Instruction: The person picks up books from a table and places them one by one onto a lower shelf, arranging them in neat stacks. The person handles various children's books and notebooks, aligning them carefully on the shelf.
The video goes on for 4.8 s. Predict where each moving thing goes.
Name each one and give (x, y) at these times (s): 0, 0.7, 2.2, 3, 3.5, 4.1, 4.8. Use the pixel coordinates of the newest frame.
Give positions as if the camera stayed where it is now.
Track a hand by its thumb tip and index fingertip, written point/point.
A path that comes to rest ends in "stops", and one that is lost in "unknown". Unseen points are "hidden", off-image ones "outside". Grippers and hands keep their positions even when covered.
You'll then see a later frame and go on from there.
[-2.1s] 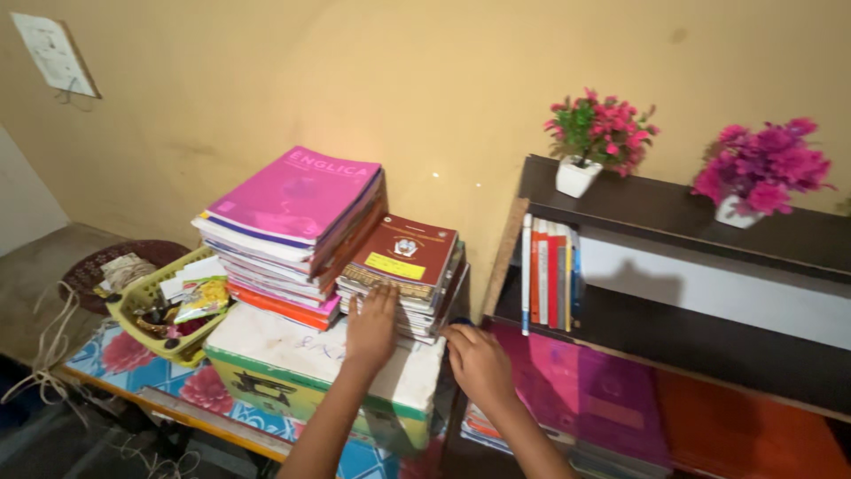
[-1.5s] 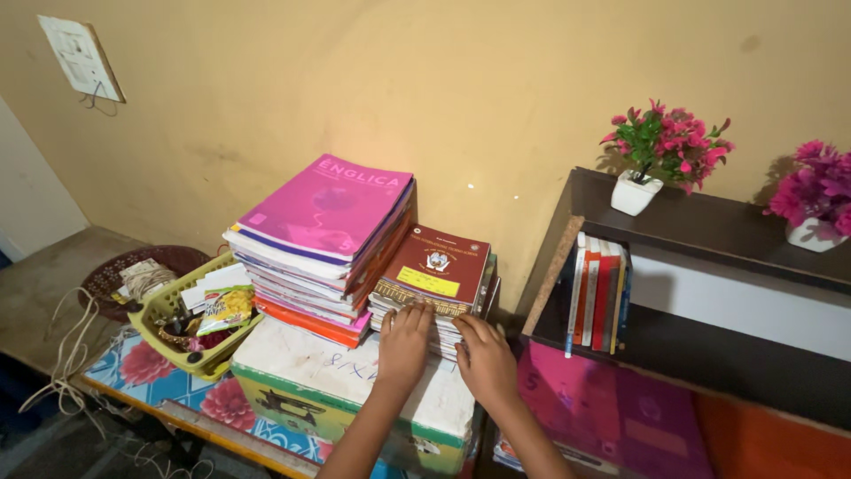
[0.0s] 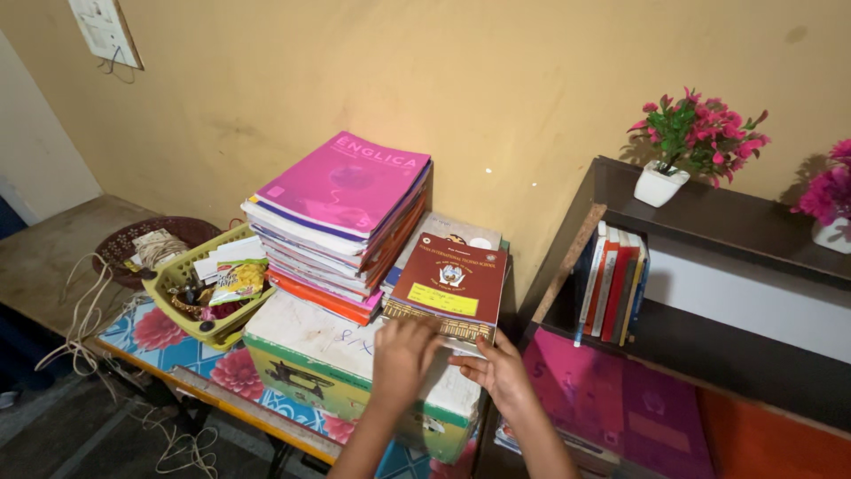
stack of maroon school notebooks with yellow label: (448, 285) (451, 297) (513, 366) (640, 454) (661, 478) outside (652, 478)
left hand: (437, 340)/(434, 318) (393, 330)/(401, 326) (456, 442)/(451, 411) outside/(571, 472) outside outside outside
right hand: (481, 336)/(474, 327) (484, 351)/(481, 347) (561, 463)/(554, 436) outside outside outside outside

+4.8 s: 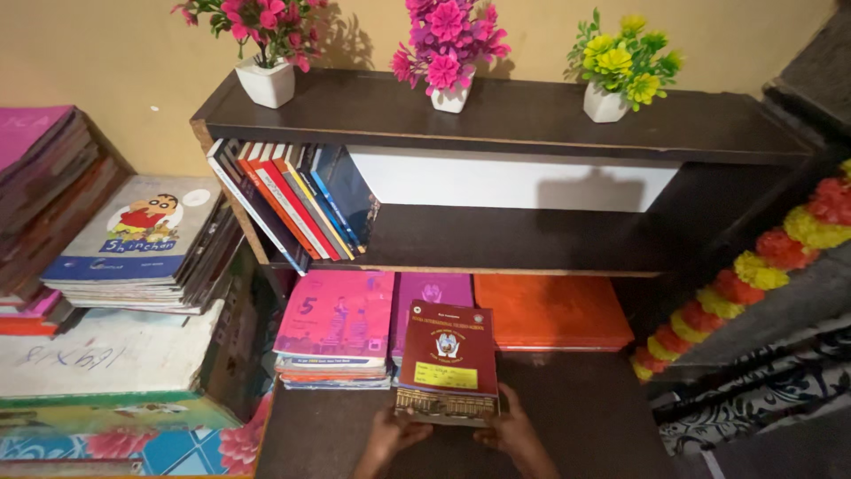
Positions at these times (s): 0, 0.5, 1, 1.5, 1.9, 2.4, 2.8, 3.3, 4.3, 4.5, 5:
stack of maroon school notebooks with yellow label: (447, 359) (439, 348) (432, 340) (432, 334) (433, 332) (431, 325) (433, 319) stops
left hand: (412, 401)/(409, 394) (409, 415)/(390, 374) (420, 400)/(426, 367) (421, 393)/(421, 355) (418, 392)/(421, 346) (417, 376)/(421, 334) (421, 377)/(423, 326) (420, 367)/(421, 322) (425, 369)/(434, 339) (415, 374)/(422, 340) (337, 374)/(326, 323)
right hand: (483, 411)/(497, 389) (470, 395)/(485, 364) (466, 388)/(480, 358) (453, 406)/(450, 352) (456, 399)/(449, 354) (454, 377)/(449, 341) (455, 368)/(449, 330) (453, 368)/(448, 329) (452, 370)/(451, 326) (455, 363)/(451, 323) (456, 350)/(452, 306)

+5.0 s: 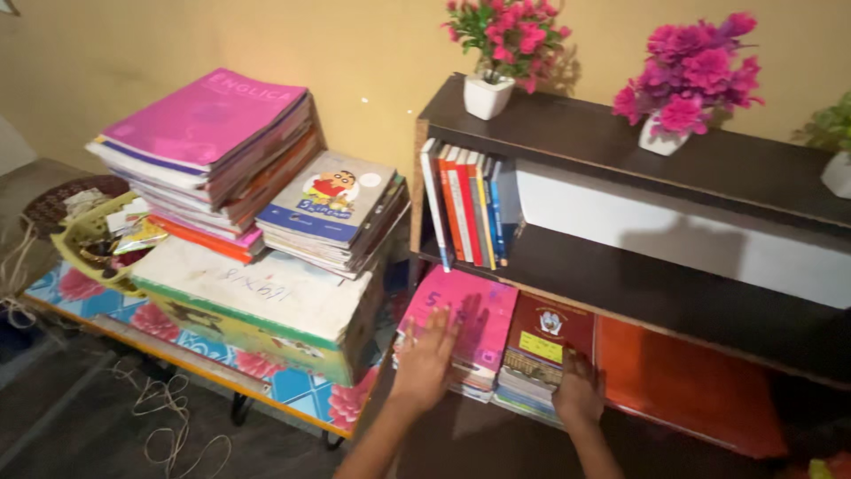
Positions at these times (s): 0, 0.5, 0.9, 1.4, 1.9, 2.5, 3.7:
grey and blue Shinchan notebooks: (327, 197) (327, 197) (327, 197) (327, 197) (322, 193) (318, 205) (324, 222)
left hand: (453, 371)/(456, 320) (345, 293)/(330, 249) (296, 257)/(270, 212) (281, 245)/(267, 211) (279, 245)/(267, 214) (266, 241)/(261, 237) (280, 266)/(288, 253)
right hand: (561, 387)/(568, 342) (464, 342)/(474, 304) (397, 303)/(404, 268) (339, 270)/(348, 232) (336, 262)/(342, 233) (342, 270)/(350, 256) (354, 305)/(357, 294)

